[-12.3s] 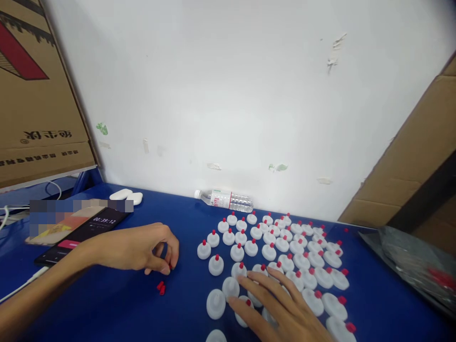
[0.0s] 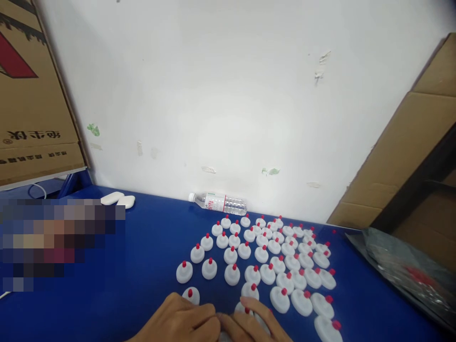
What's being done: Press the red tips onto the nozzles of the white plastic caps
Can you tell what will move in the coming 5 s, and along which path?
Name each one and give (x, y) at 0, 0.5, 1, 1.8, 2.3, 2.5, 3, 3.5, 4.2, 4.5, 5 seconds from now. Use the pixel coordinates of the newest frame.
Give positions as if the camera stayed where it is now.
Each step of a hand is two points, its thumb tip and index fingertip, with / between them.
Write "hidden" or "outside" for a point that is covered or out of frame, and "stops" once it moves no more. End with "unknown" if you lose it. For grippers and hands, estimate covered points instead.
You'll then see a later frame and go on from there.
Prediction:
white plastic nozzle cap: hidden (212, 323) (213, 315) (213, 315) (239, 268) (244, 271) stops
white plastic nozzle cap: (191, 296) (191, 296) (191, 296) (217, 272) (221, 275) stops

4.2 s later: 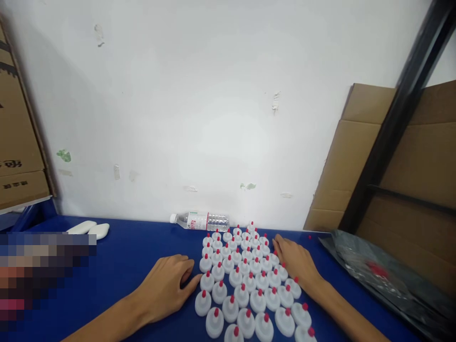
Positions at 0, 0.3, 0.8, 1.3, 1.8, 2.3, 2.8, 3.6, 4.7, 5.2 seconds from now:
clear plastic water bottle: (200, 221) (200, 221) (200, 221) (200, 221) (200, 221) (200, 221) (202, 221) (214, 222) stops
left hand: (199, 274)/(182, 286) (197, 269)/(183, 285) (177, 248)/(175, 248) (178, 248)/(167, 230) (176, 248)/(167, 230) (176, 247)/(167, 228) (188, 227)/(192, 213) (201, 225)/(202, 215) (190, 240)/(197, 228) (194, 240)/(204, 231)
right hand: (272, 253)/(276, 247) (273, 253)/(277, 247) (273, 253)/(277, 247) (272, 252)/(276, 246) (272, 252)/(276, 246) (272, 248)/(275, 243) (239, 230)/(238, 223) (238, 235)/(237, 230) (239, 235)/(238, 230) (232, 237)/(229, 233)

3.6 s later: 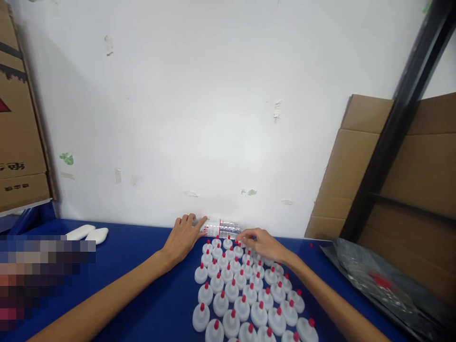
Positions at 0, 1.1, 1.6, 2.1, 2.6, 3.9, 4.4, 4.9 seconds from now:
left hand: (202, 231)/(202, 220) (190, 247)/(197, 233) (194, 247)/(205, 237) (186, 246)/(189, 224) (188, 247)/(192, 226) (190, 249)/(196, 245) stops
right hand: (238, 242)/(237, 237) (239, 242)/(238, 237) (233, 244)/(229, 239) (239, 235)/(238, 231) (264, 237)/(267, 233) (269, 248)/(272, 241) unknown

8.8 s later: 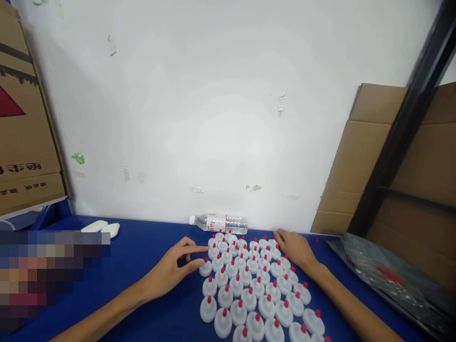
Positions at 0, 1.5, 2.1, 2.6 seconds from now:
white plastic nozzle cap: (205, 268) (183, 264) (177, 261) (179, 261)
left hand: (204, 261)/(209, 253) (193, 244)/(190, 263) (191, 239)/(185, 256) (195, 241)/(189, 258)
right hand: (275, 242)/(278, 236) (274, 241)/(277, 237) (228, 285)/(216, 281) unknown

